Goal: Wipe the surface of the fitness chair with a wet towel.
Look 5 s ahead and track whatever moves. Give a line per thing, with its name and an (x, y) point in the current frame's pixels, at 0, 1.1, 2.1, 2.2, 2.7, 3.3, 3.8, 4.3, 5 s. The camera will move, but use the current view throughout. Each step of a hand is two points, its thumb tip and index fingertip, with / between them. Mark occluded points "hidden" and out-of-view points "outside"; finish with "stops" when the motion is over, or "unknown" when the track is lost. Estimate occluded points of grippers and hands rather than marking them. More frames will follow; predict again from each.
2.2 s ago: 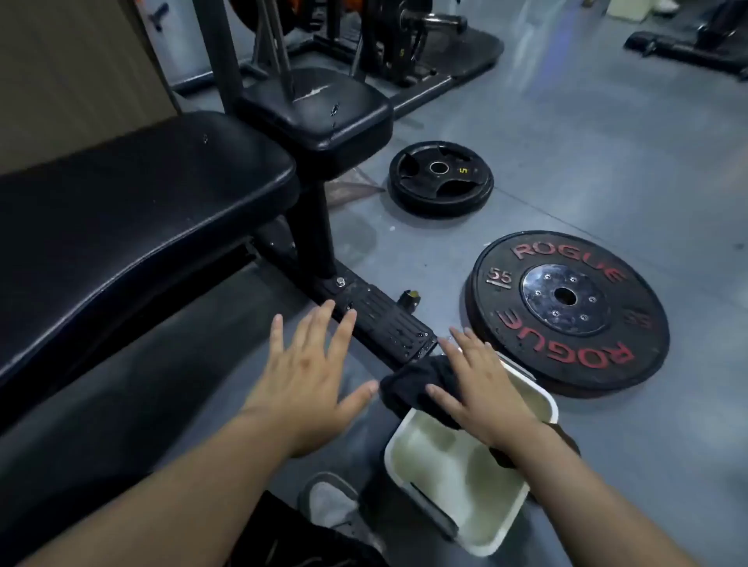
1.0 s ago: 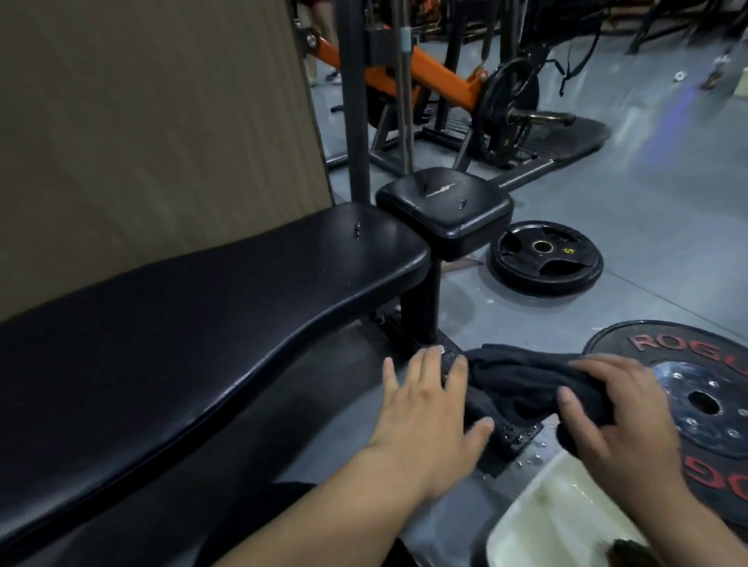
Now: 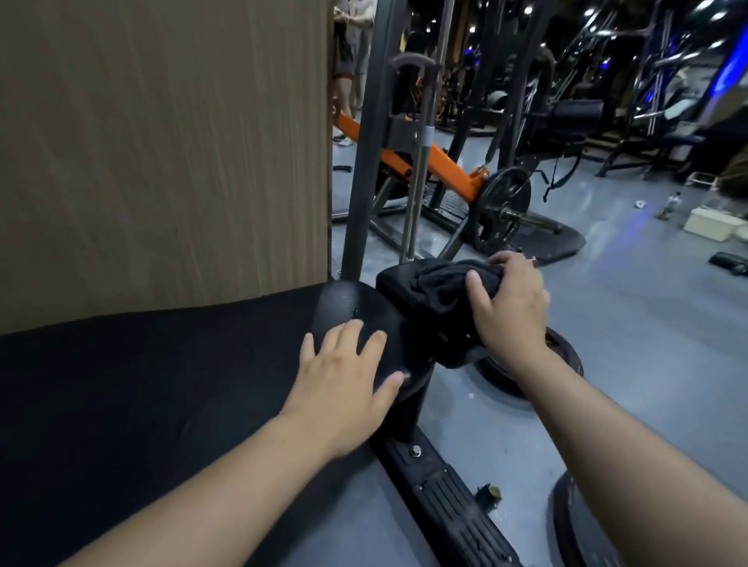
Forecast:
dark gray towel with yellow underside: (453, 302) (414, 294) (444, 285) (441, 296) (449, 311) (466, 297) (468, 291) (440, 273) (415, 275)
left hand: (397, 371)/(380, 328) (415, 362)/(392, 340) (414, 359)/(391, 334) (414, 359)/(391, 334) (414, 358)/(394, 330) (412, 358)/(392, 333) (409, 368)/(387, 355) (409, 368)/(389, 347) (412, 375)/(392, 353)
right hand: (472, 272)/(489, 264) (416, 300)/(427, 271) (453, 299)/(456, 290) (449, 315)/(452, 305) (449, 336)/(467, 309) (461, 284)/(500, 274) (477, 293)/(517, 279) (434, 240)/(461, 249) (360, 259)/(372, 268)

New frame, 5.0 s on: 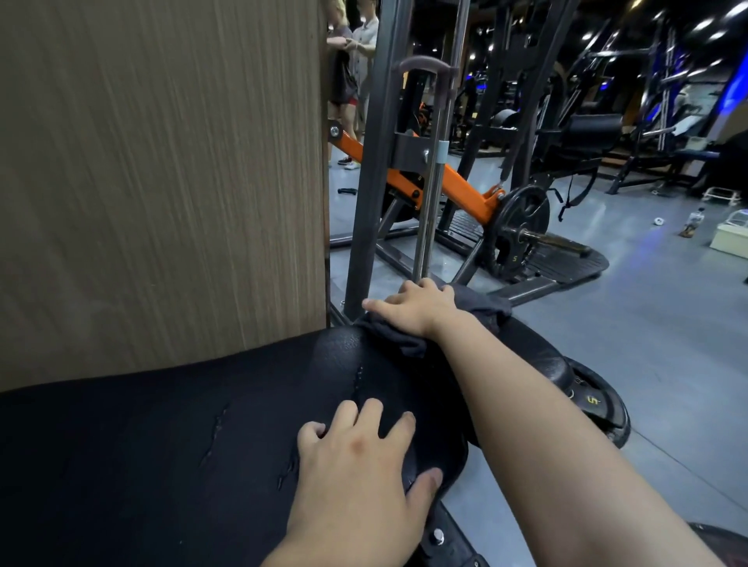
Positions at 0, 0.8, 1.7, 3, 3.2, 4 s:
dark gray towel with yellow underside: (435, 320) (483, 380) (542, 390) (416, 365) (393, 379) (309, 406)
left hand: (440, 481)/(410, 437) (445, 461)/(397, 416) (445, 460)/(399, 415) (361, 481)/(345, 436) (227, 528)/(248, 457) outside
right hand: (365, 300)/(379, 309) (441, 404)/(445, 369) (531, 364)/(539, 340) (337, 375)/(345, 334) (308, 397)/(324, 353) (276, 451)/(325, 354)

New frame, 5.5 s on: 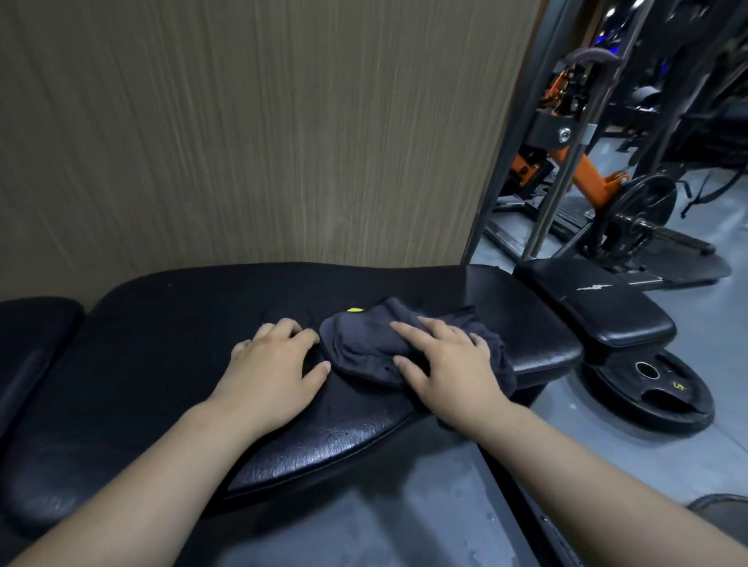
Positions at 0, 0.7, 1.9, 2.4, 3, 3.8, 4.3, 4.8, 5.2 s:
dark gray towel with yellow underside: (397, 345) (415, 271) (306, 301) (253, 361) (228, 334) (122, 466) (102, 363) (144, 292) (109, 394)
left hand: (330, 357)/(319, 337) (300, 358)/(294, 334) (164, 357)/(164, 333) (147, 358)/(147, 341) (94, 395)/(80, 362) outside/(0, 404) outside outside/(2, 394) (3, 361)/(8, 387)
right hand: (394, 354)/(393, 318) (425, 278)/(418, 259) (302, 310)/(306, 279) (257, 380)/(252, 336) (215, 347)/(231, 304) (119, 542)/(113, 444) (51, 392)/(66, 329) (125, 300)/(148, 267) (86, 425)/(103, 354)

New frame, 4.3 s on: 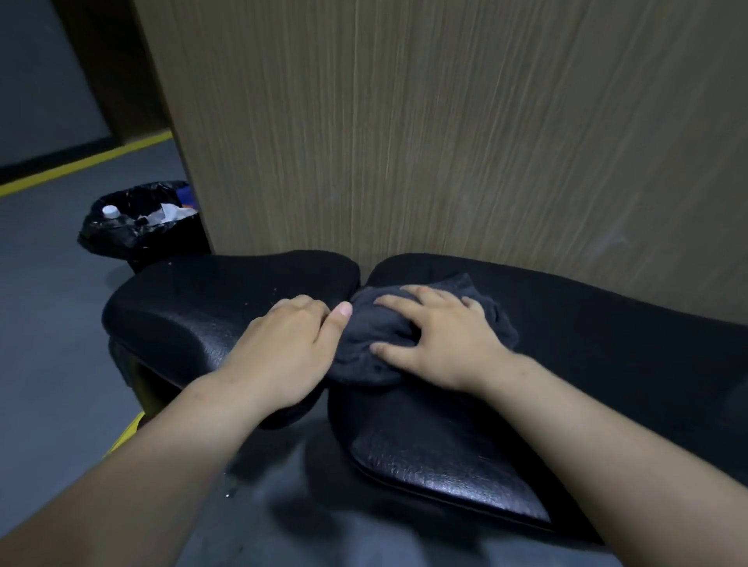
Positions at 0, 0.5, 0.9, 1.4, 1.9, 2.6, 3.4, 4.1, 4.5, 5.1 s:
dark gray towel with yellow underside: (403, 330) (419, 270) (423, 365) (415, 360) (400, 278) (436, 269) (592, 303) (746, 328) outside outside
left hand: (345, 303)/(329, 340) (354, 304)/(334, 331) (352, 307)/(335, 326) (358, 319)/(341, 317) (412, 355)/(336, 271) (462, 333)/(421, 308) (595, 363)/(545, 321) (608, 361)/(546, 314) (621, 366)/(565, 326) (747, 431)/(657, 366)
right hand: (372, 343)/(377, 290) (409, 275)/(422, 248) (416, 390)/(412, 323) (391, 379)/(396, 313) (384, 285)/(394, 249) (436, 270)/(444, 242) (596, 306)/(600, 273) outside outside outside

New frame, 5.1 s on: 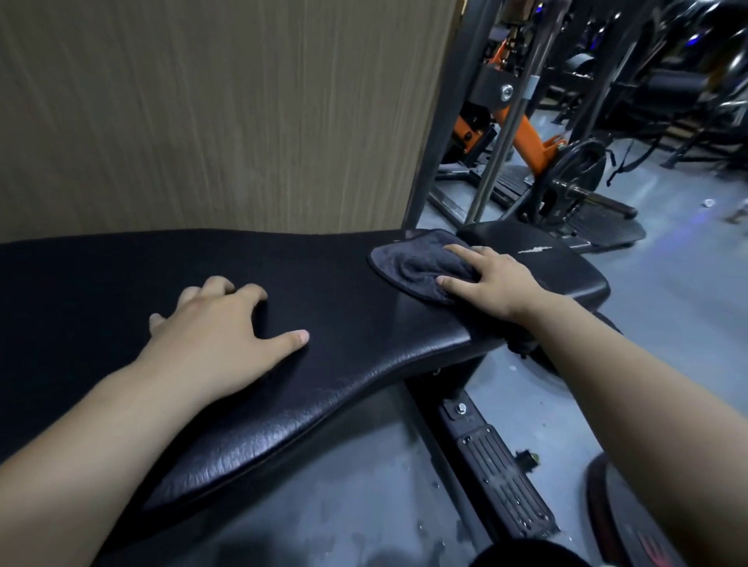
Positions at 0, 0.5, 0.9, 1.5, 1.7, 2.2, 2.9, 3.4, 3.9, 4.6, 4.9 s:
dark gray towel with yellow underside: (429, 267) (448, 323) (366, 360) (184, 457) (97, 491) outside outside outside outside outside outside
left hand: (310, 327)/(268, 293) (307, 329)/(267, 294) (238, 340)/(204, 308) outside outside outside outside outside outside outside outside
right hand: (439, 277)/(446, 244) (458, 341)/(461, 292) (364, 390)/(369, 324) (150, 527)/(188, 393) outside/(109, 417) outside outside outside outside outside outside

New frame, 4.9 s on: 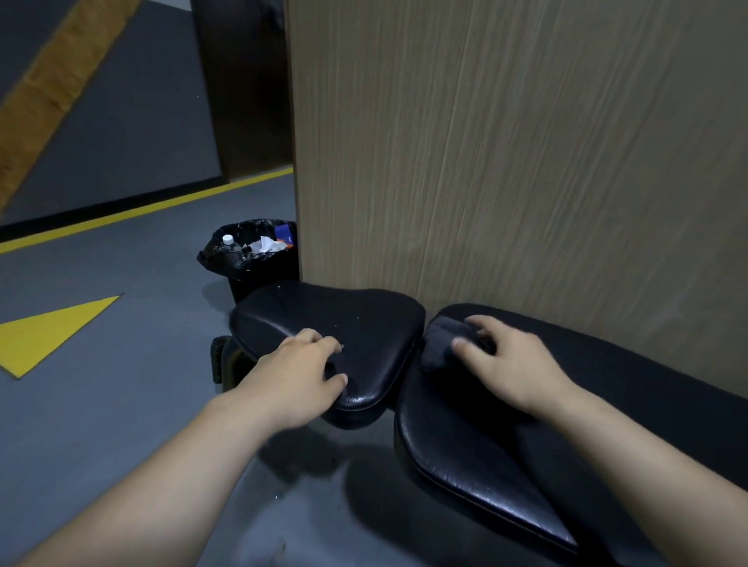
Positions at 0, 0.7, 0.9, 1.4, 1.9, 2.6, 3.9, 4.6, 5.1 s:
dark gray towel with yellow underside: (453, 348) (401, 344) (378, 333) (343, 352) (368, 290) (284, 309) (363, 348) (364, 279) (265, 277)
left hand: (346, 368)/(341, 337) (331, 372)/(319, 346) (332, 370)/(313, 338) (269, 344)/(270, 334) (297, 336)/(277, 315) (280, 366)/(242, 323) (326, 379)/(302, 320) (326, 378)/(300, 316) (221, 321)/(225, 310)
right hand: (456, 338)/(468, 317) (390, 345)/(398, 308) (365, 333)/(373, 303) (320, 384)/(326, 336) (350, 291)/(368, 278) (254, 329)/(273, 292) (343, 363)/(373, 343) (351, 277)/(372, 276) (249, 278)/(272, 267)

